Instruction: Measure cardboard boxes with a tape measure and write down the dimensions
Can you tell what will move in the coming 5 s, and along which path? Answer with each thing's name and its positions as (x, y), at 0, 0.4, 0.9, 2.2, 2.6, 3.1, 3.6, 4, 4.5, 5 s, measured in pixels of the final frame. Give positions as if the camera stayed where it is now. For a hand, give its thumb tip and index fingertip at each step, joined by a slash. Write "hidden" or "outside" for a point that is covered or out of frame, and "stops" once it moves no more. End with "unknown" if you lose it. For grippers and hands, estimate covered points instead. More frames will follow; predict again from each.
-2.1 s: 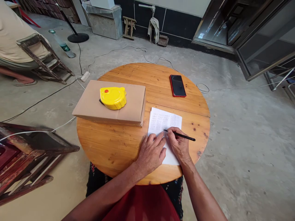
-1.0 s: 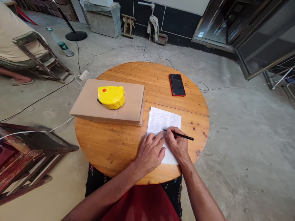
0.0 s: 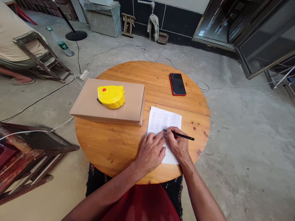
black pen: (179, 134) (180, 134) (183, 134) (184, 133) (183, 134) (181, 134) (182, 135) (182, 135) (191, 135) (196, 153)
left hand: (164, 147)/(167, 138) (164, 147)/(167, 138) (164, 147)/(167, 139) (165, 148)/(167, 138) (165, 147)/(168, 139) (164, 147)/(168, 138) (164, 147)/(168, 139) (164, 147)/(168, 139) (164, 148)/(167, 141) (160, 153)/(162, 147)
right hand: (168, 130)/(166, 132) (169, 130)/(167, 132) (171, 129)/(169, 132) (173, 129)/(171, 132) (172, 130)/(170, 132) (170, 130)/(169, 132) (171, 130)/(169, 132) (171, 130)/(169, 133) (179, 127)/(177, 130) (183, 132)/(178, 124)

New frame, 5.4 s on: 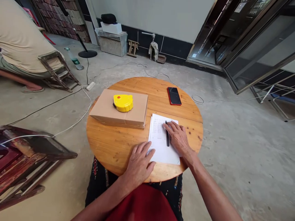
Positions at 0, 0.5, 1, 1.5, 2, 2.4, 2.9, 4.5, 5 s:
black pen: (167, 134) (163, 127) stops
yellow tape measure: (123, 103) (123, 103) (123, 103) (135, 101) (166, 135) (176, 154) (147, 200) hidden (180, 124)
brown cardboard box: (120, 109) (120, 109) (120, 109) (118, 110) (122, 134) (113, 138) (113, 138) (113, 138) (111, 139)
left hand: (152, 161)/(155, 151) (155, 156)/(158, 147) (122, 143)/(124, 135) (97, 108)/(102, 102) (101, 148)/(95, 137) (87, 163)/(70, 150) (129, 198)/(123, 200) (95, 152)/(98, 143) (105, 144)/(104, 138)
right hand: (171, 132)/(164, 125) (177, 139)/(176, 132) (153, 120)/(154, 109) (128, 108)/(133, 94) (174, 133)/(167, 125) (188, 162)/(168, 141) outside/(135, 182) unknown

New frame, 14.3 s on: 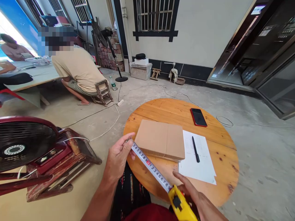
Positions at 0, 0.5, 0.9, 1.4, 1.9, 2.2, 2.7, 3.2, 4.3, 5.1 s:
black pen: (195, 149) (195, 149) (195, 149) (195, 149) (195, 149) (195, 149) (195, 149) (290, 187) outside (278, 181)
yellow tape measure: (181, 204) (169, 169) (160, 135) (163, 127) stops
brown cardboard box: (160, 141) (160, 141) (160, 141) (160, 141) (163, 138) (161, 133) (156, 131) stops
left hand: (131, 141)/(132, 134) (145, 162)/(153, 153) (137, 151)/(131, 140) (142, 148)/(138, 138) (144, 135)/(143, 130) (144, 130)/(143, 129) (146, 156)/(141, 147) (183, 177)/(189, 168) (187, 182)/(187, 170) (182, 184)/(185, 174)
right hand: outside/(173, 174) (169, 183)/(160, 154) (162, 142)/(155, 127) (181, 135)/(186, 126) (178, 145)/(182, 137) (177, 149)/(180, 137) (204, 154)/(204, 156) (231, 175)/(223, 169) (210, 174)/(212, 170) (247, 184)/(232, 190)

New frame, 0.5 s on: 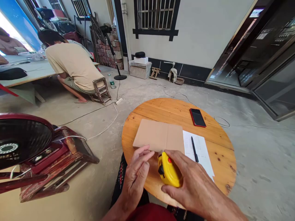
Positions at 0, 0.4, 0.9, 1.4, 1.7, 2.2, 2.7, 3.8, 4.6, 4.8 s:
black pen: (195, 149) (195, 149) (195, 149) (195, 149) (195, 149) (195, 149) (288, 188) outside (279, 184) (280, 170)
yellow tape measure: (169, 169) (160, 134) (163, 127) stops
brown cardboard box: (159, 138) (159, 138) (160, 141) (163, 137) (161, 133) (156, 131) stops
left hand: (145, 162)/(153, 154) (137, 151)/(131, 139) (142, 148)/(137, 138) (144, 135)/(143, 130) (144, 129)/(143, 129) (145, 156)/(140, 146) (182, 177)/(188, 167) (186, 181)/(186, 170) (180, 184)/(184, 174) (182, 183)/(185, 173)
right hand: (169, 183)/(160, 154) (162, 142)/(155, 126) (182, 135)/(186, 126) (179, 145)/(182, 137) (178, 149)/(180, 137) (203, 154)/(203, 156) (229, 175)/(222, 169) (208, 174)/(210, 170) (245, 185)/(230, 189) (262, 195)/(244, 188)

